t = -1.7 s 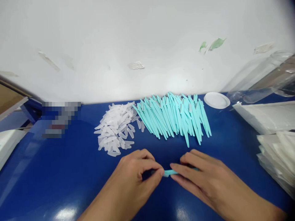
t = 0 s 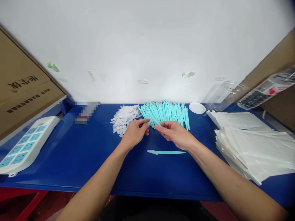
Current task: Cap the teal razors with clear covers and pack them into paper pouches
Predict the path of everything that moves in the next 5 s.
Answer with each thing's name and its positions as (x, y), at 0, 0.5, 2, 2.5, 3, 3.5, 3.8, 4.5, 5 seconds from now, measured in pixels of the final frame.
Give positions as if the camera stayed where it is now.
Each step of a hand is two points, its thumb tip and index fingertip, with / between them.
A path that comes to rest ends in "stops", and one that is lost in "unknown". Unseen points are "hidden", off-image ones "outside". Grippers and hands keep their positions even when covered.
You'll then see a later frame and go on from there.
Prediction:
teal razor: (164, 126) (164, 126) (168, 130) (166, 134) (164, 149) (166, 150) stops
clear razor cover: (149, 123) (146, 122) (149, 126) (153, 133) (153, 140) (152, 148) stops
teal razor: hidden hidden hidden hidden hidden hidden (167, 111) (165, 125) (166, 125)
left hand: (148, 124)/(151, 120) (149, 123)/(148, 120) (149, 127)/(148, 128) (155, 128)/(152, 138) (158, 147)/(158, 148) (140, 116)/(140, 118) (141, 121)/(140, 121) (141, 119)/(142, 120) (146, 124)/(147, 123)
right hand: (156, 126)/(161, 132) (161, 123)/(169, 134) (166, 129)/(168, 137) (165, 131)/(166, 138) (162, 145)/(165, 151) (164, 114)/(168, 113) (167, 114)/(168, 115) (161, 127)/(159, 125) (163, 126)/(159, 126)

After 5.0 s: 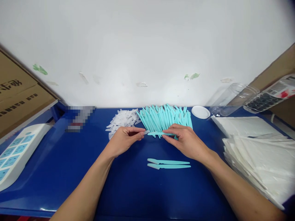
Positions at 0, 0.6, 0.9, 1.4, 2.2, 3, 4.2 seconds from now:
teal razor: (168, 134) (169, 134) (169, 133) (168, 139) (168, 160) stops
clear razor cover: (146, 133) (151, 134) (148, 133) (153, 140) (153, 162) stops
teal razor: hidden hidden hidden hidden hidden (173, 123) (167, 139)
clear razor cover: hidden hidden hidden hidden hidden (139, 121) (146, 140)
left hand: (146, 133)/(146, 132) (148, 134)/(148, 133) (147, 134)/(147, 133) (153, 143)/(154, 142) (140, 129)/(139, 130) (137, 123)/(137, 126) (147, 139)/(146, 142)
right hand: (164, 136)/(161, 134) (165, 136)/(162, 133) (166, 135)/(162, 133) (164, 143)/(161, 142) (163, 119)/(165, 120) (170, 127)/(169, 128) (165, 140)/(164, 141)

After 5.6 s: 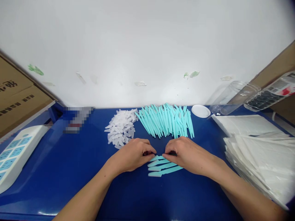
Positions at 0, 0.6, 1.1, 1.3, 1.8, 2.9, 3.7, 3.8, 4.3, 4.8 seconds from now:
teal razor: hidden (159, 118) (165, 120) (167, 122) (166, 132) (169, 134) (168, 136) (168, 138) (168, 153) (169, 158)
clear razor cover: hidden hidden (133, 115) (133, 117) (139, 129) (145, 133) (152, 137) (152, 140) (154, 153) (153, 158)
left hand: (154, 155)/(159, 156) (131, 117)/(131, 119) (133, 119)/(135, 118) (136, 119)/(137, 120) (141, 130)/(141, 133) (145, 134)/(145, 133) (153, 137)/(152, 137) (153, 141)/(153, 141) (155, 154)/(156, 155) (135, 126)/(134, 127)
right hand: (164, 154)/(170, 162) (159, 120)/(161, 123) (168, 122)/(163, 121) (170, 126)/(165, 128) (169, 133)/(164, 133) (171, 131)/(181, 139) (169, 134)/(176, 142) (169, 138)/(172, 144) (170, 152)/(170, 156) (171, 125)/(175, 128)

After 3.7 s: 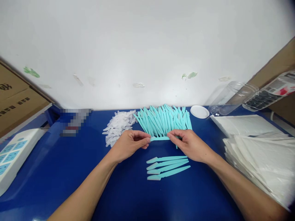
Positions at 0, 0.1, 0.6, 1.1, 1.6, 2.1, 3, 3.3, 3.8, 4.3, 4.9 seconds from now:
teal razor: (167, 138) (167, 140) (167, 155) (168, 161) stops
clear razor cover: (150, 139) (151, 142) (153, 155) (152, 162) stops
teal razor: hidden hidden hidden hidden (171, 120) (170, 118) (166, 133) (167, 134) (166, 137) (167, 140) (169, 140)
clear razor cover: hidden hidden hidden hidden hidden (128, 130) (143, 136) (141, 130) (145, 132) (152, 139) (148, 139)
left hand: (152, 139)/(151, 139) (152, 144)/(151, 143) (154, 156)/(155, 158) (133, 128)/(132, 129) (130, 130)/(130, 130) (128, 130)/(129, 130) (145, 136)/(147, 132) (139, 127)/(139, 126) (144, 129)/(142, 131) (153, 139)/(152, 138) (148, 135)/(145, 143)
right hand: (168, 135)/(175, 144) (167, 140)/(171, 146) (169, 154)/(169, 159) (170, 126)/(174, 129) (171, 122)/(174, 128) (170, 121)/(172, 124) (164, 133)/(167, 140) (165, 136)/(169, 142) (167, 138)/(170, 145) (167, 143)/(172, 150) (170, 141)/(179, 149)

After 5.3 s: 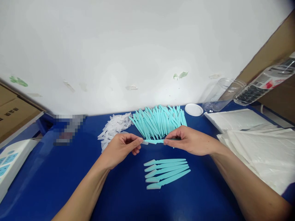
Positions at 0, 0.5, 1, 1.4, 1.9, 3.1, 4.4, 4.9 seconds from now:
teal razor: (165, 141) (165, 161) (165, 160) (165, 160) (165, 160) (165, 160) hidden hidden
clear razor cover: (144, 142) (151, 162) (150, 163) (150, 163) (150, 163) (150, 163) hidden hidden
teal razor: hidden hidden hidden (155, 122) (154, 121) (162, 143) (163, 161) (164, 154)
clear razor cover: hidden hidden hidden hidden (129, 139) (148, 143) (151, 162) (148, 158)
left hand: (144, 139)/(141, 147) (152, 159)/(150, 165) (128, 131)/(127, 132) (128, 135)/(129, 133) (131, 137)/(131, 138) (148, 142)/(146, 143) (152, 160)/(151, 166) (154, 163)/(155, 160)
right hand: (165, 145)/(174, 151) (165, 159)/(170, 166) (156, 122)/(161, 124) (152, 124)/(154, 125) (151, 123)/(153, 124) (160, 143)/(165, 151) (163, 159)/(165, 166) (165, 150)/(171, 155)

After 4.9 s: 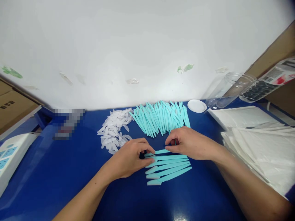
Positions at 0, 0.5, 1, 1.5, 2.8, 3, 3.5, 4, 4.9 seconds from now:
teal razor: hidden hidden hidden (164, 114) (170, 111) (170, 111) (169, 112) (167, 113) (166, 114)
left hand: (154, 160)/(156, 157) (154, 155)/(154, 155) (153, 153)/(157, 152) (150, 150)/(154, 153) (156, 163)/(160, 153) (156, 163)/(161, 153) (158, 163)/(163, 155) (154, 156)/(160, 156) (158, 169)/(163, 156)
right hand: (167, 147)/(173, 152) (167, 122)/(168, 121) (161, 118)/(165, 121) (163, 117)/(165, 120) (170, 116)/(171, 117) (170, 116)/(171, 117) (169, 116)/(169, 116) (165, 119)/(166, 117) (165, 120)/(166, 119)

